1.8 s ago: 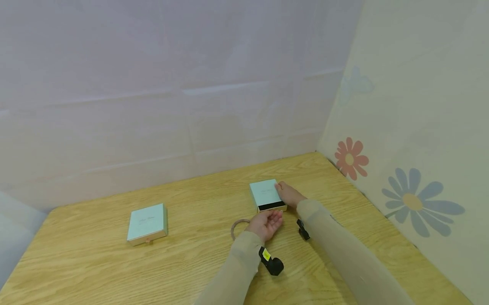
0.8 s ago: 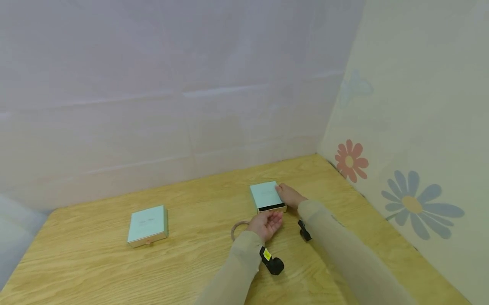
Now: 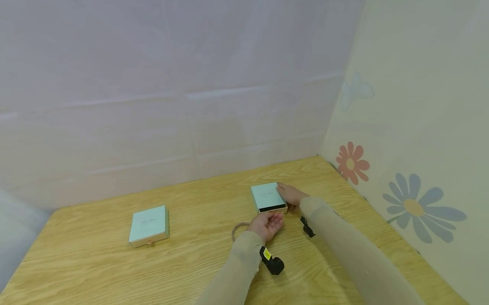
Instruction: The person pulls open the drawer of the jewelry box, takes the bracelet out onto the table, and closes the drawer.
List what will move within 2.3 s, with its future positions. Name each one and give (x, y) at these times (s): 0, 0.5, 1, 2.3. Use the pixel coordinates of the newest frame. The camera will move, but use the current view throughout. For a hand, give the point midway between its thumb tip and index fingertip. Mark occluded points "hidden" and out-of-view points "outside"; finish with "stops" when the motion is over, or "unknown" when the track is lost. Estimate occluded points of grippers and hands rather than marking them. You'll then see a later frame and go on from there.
left hand: (281, 213) (279, 212) (279, 210) (262, 215)

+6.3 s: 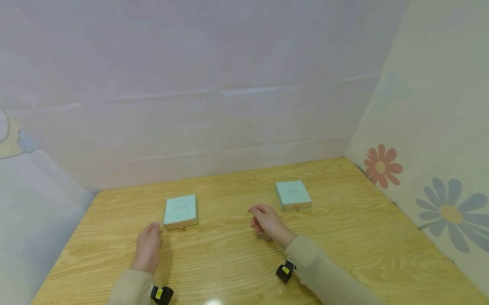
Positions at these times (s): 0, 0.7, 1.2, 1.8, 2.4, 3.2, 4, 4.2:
right hand: (253, 212) (246, 219) (239, 223) (231, 226) (219, 228) (206, 228) (193, 232) (190, 233)

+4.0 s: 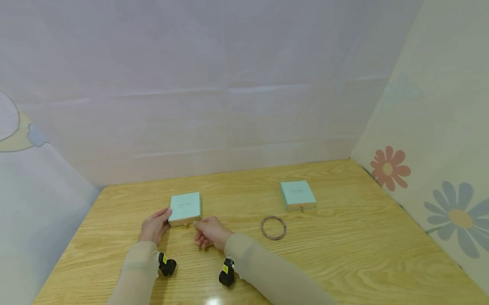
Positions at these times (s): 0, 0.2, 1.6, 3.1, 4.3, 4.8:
right hand: (197, 229) (194, 230) (187, 228) (187, 231) (186, 235) (186, 236)

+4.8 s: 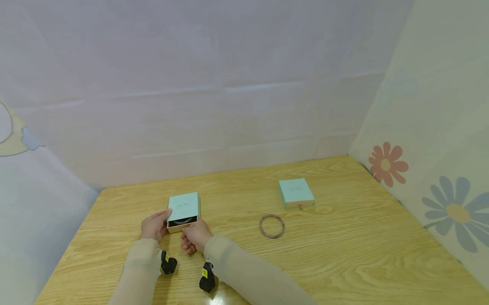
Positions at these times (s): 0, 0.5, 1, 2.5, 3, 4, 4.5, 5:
right hand: (185, 237) (184, 238) (185, 240) (184, 244) (184, 246) (184, 250) stops

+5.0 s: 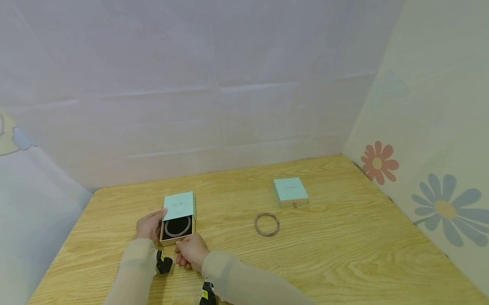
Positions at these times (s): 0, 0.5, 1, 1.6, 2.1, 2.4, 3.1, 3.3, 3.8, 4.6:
right hand: (179, 251) (179, 252) (179, 254) (179, 254) (178, 255) (178, 256) (178, 256) (178, 256) (181, 250) (177, 239)

